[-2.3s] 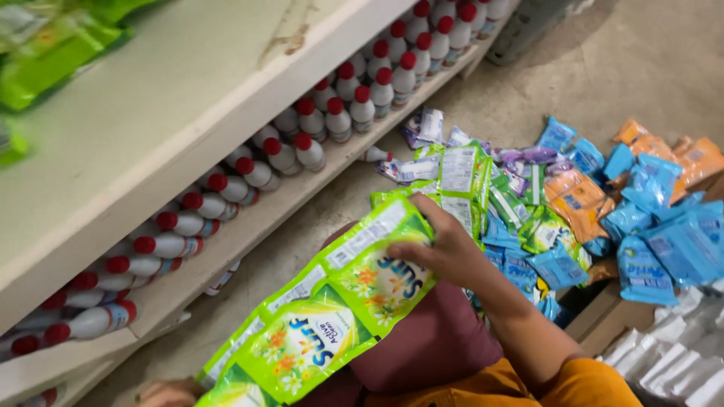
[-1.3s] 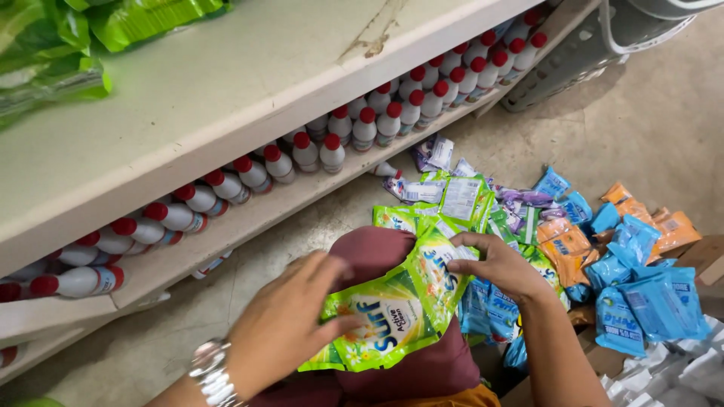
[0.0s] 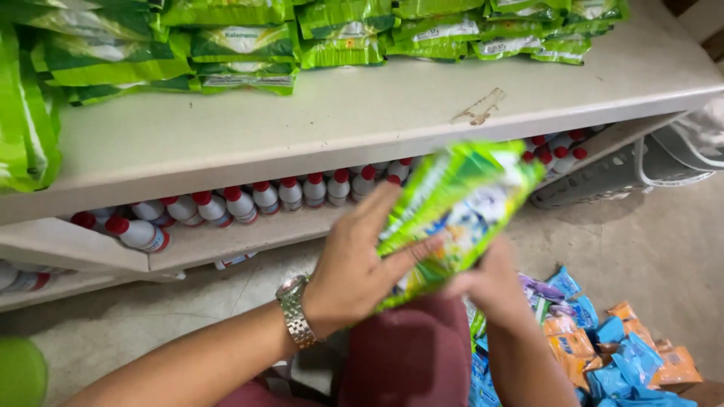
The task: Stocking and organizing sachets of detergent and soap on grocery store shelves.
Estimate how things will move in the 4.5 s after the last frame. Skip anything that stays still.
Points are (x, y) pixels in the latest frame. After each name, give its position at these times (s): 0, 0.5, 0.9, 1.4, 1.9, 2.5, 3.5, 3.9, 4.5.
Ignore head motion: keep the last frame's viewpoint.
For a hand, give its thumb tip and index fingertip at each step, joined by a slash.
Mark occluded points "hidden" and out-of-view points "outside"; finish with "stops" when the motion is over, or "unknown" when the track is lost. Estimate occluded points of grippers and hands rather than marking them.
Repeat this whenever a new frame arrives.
green Surf detergent sachet strip: (452, 220) (446, 217) (416, 310) (413, 315) (410, 310) (441, 326) (313, 256) (309, 249) (121, 140)
left hand: (444, 251)/(423, 210) (414, 257)/(428, 238) (411, 367)/(396, 316) (401, 350)/(383, 353) (398, 339)/(374, 291) (415, 367)/(423, 348) (315, 261)/(332, 260) (301, 255)/(286, 235) (107, 229)/outside
right hand: (451, 273)/(458, 204) (459, 272)/(467, 246) (445, 379)/(461, 314) (439, 357)/(437, 335) (435, 339)/(456, 287) (455, 326)/(468, 303) (343, 249)/(325, 239) (335, 245)/(325, 218) (189, 179)/(195, 70)

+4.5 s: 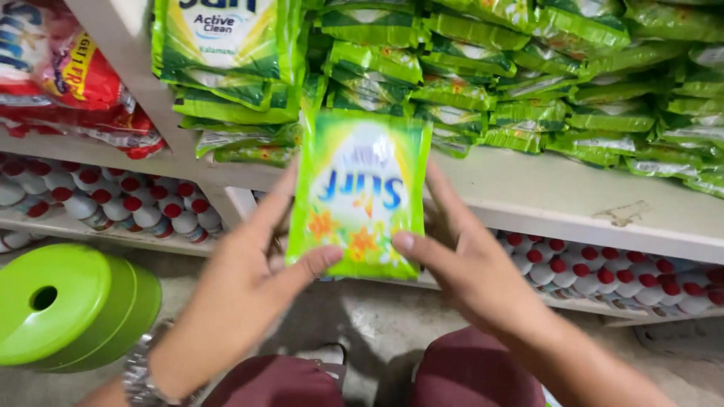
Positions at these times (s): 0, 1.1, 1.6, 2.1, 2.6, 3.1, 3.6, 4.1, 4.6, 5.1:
green Surf detergent sachet strip: (360, 194) (232, 15) (251, 3) hidden hidden hidden hidden hidden hidden hidden
green Surf detergent sachet strip: hidden hidden hidden hidden (474, 404) outside outside outside outside (626, 389)
left hand: (337, 255)/(306, 151) (146, 8)/(162, 1) unknown

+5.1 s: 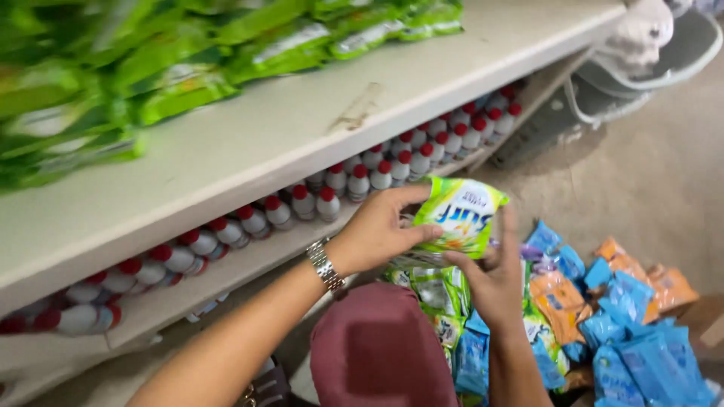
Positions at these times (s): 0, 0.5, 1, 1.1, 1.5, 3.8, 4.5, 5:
green Surf detergent sachet strip: (455, 220) (437, 230) (436, 216) (436, 213) (445, 217) (383, 321) (397, 307) (416, 296)
left hand: (441, 235)/(447, 201) (430, 218)/(405, 178) (420, 212)/(432, 175) (415, 213)/(427, 179) (410, 205)/(417, 197) unknown
right hand: (447, 254)/(492, 202) (463, 230)/(483, 195) (453, 225)/(468, 200) (453, 222)/(470, 199) (443, 221)/(461, 201) (412, 368)/(409, 315) (418, 348)/(436, 284) (421, 293)/(429, 246)

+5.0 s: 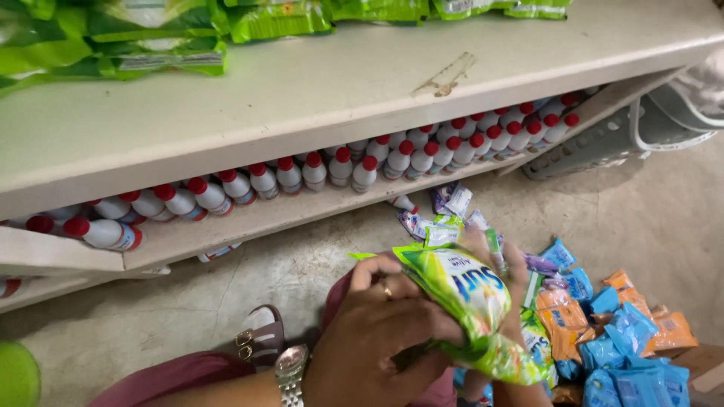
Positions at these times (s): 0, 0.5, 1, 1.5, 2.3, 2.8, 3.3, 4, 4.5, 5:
green Surf detergent sachet strip: (466, 303) (359, 259) (313, 258) (266, 244) outside outside (2, 49) outside outside outside
left hand: (443, 358)/(453, 343) (346, 233)/(317, 189) (312, 300)/(237, 195) (253, 276)/(241, 218) outside outside (20, 160)/outside outside outside outside
right hand: (459, 298)/(478, 254) (407, 208)/(354, 223) (340, 239)/(308, 248) (287, 258)/(271, 229) (36, 5)/(21, 31) outside/(7, 19) (56, 75)/outside (89, 84)/outside (85, 81)/outside outside

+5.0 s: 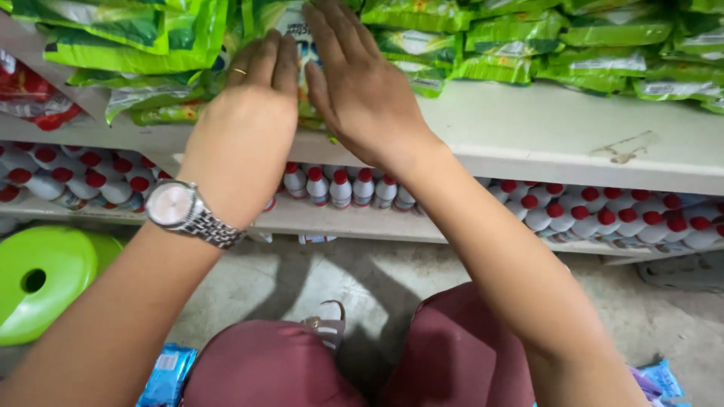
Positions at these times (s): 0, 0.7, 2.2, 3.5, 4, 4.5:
green Surf detergent sachet strip: hidden (527, 341) (535, 359) (605, 322) (605, 301) (590, 325)
left hand: (272, 110)/(282, 42) (416, 287)/(438, 277) (485, 397)/(484, 363) (577, 309)/(598, 307) (565, 279)/(598, 291) (604, 288)/(660, 306)
right hand: (311, 72)/(313, 11) (541, 308)/(534, 291) (510, 373)/(504, 370) (574, 342)/(584, 340) (601, 330)/(623, 325) (535, 334)/(556, 322)

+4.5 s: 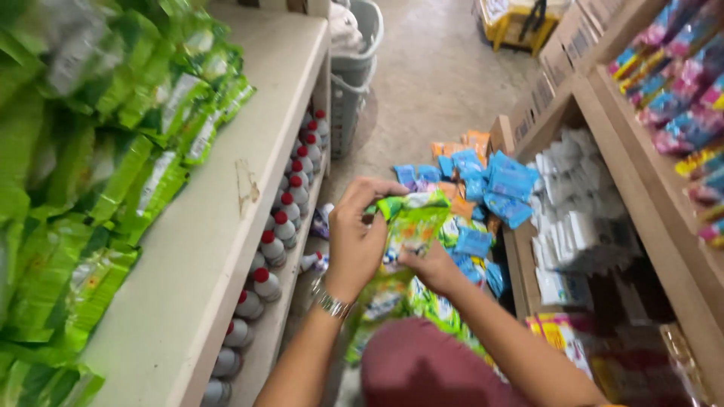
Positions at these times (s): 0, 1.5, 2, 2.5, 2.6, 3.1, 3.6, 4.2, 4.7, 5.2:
green Surf detergent sachet strip: (405, 237) (393, 321) (394, 334) (394, 394) (406, 390) (391, 395) (390, 389) (393, 389) (396, 385) (391, 319)
right hand: (397, 257)/(389, 233) (375, 342)/(354, 309) (378, 345)/(368, 304) (435, 351)/(436, 349) (443, 332)/(449, 331) (398, 274)/(400, 269) (404, 285)/(398, 281) (398, 278)/(384, 275) (407, 271)/(383, 264) (386, 266)/(362, 278)

